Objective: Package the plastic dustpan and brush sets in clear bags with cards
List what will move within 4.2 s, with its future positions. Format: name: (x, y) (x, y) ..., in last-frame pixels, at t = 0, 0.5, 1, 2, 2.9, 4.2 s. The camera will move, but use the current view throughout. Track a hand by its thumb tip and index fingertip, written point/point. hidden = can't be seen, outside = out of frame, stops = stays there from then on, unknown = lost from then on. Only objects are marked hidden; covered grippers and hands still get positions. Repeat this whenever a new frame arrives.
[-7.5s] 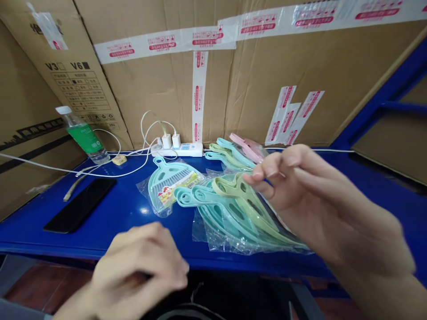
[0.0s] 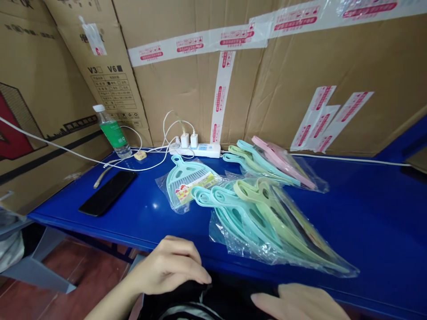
light blue dustpan and brush set: (189, 179) (189, 179) (190, 175) (171, 177) (164, 173) (172, 173)
colorful product card: (194, 187) (194, 187) (199, 181) (179, 180) hidden (180, 179)
clear plastic bag: (184, 188) (184, 188) (185, 194) (170, 188) (162, 187) (172, 182)
pile of bagged teal and green dustpans: (267, 222) (267, 222) (267, 222) (257, 216) (266, 218) (338, 241)
left hand: (199, 275)/(210, 286) (181, 220)/(195, 225) (199, 180)/(203, 170) (175, 173)/(177, 172) (203, 170)/(202, 175) (257, 216)/(254, 218)

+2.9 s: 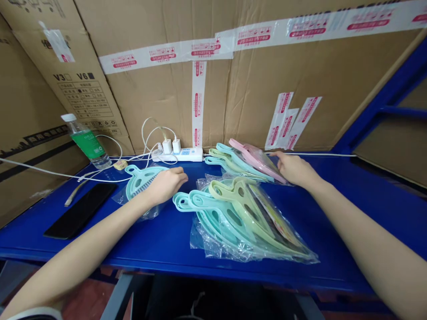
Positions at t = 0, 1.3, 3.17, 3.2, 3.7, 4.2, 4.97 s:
light blue dustpan and brush set: (143, 183) (151, 183) (149, 186) (149, 186) (153, 191) (158, 191) (166, 191)
colorful product card: hidden (160, 188) (158, 189) (158, 189) (167, 194) (175, 193) (187, 191)
clear plastic bag: (143, 198) (151, 192) (155, 197) (155, 197) (158, 202) (162, 204) (169, 207)
pile of bagged teal and green dustpans: (246, 218) (305, 232) (343, 224) stops
pile of bagged pink, green and teal dustpans: hidden (248, 162) (260, 165) (262, 165) (275, 165) (282, 165) (276, 166)
left hand: (185, 176)/(185, 181) (236, 217)/(233, 220) (138, 178)/(155, 168) (138, 178)/(155, 168) (144, 178)/(151, 177) unknown

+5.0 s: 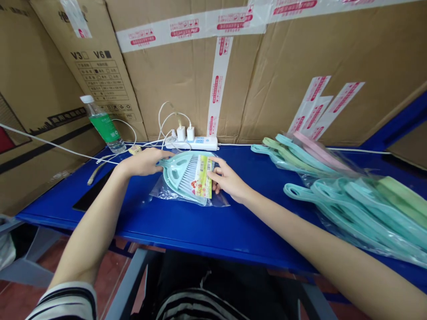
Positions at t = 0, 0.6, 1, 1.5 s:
light blue dustpan and brush set: (185, 175) (155, 157) (163, 161) (169, 166)
colorful product card: (204, 177) (208, 164) (213, 163) (213, 163)
clear plastic bag: (189, 190) (166, 177) stops
pile of bagged teal and green dustpans: (367, 215) (367, 215) (367, 215) (389, 215)
left hand: (160, 167)/(177, 159) (129, 152)/(148, 142) (137, 154)/(156, 145) (142, 158)/(161, 152)
right hand: (207, 172)/(205, 158) (216, 166)/(202, 156) (258, 181)/(247, 175) (291, 190)/(269, 182)

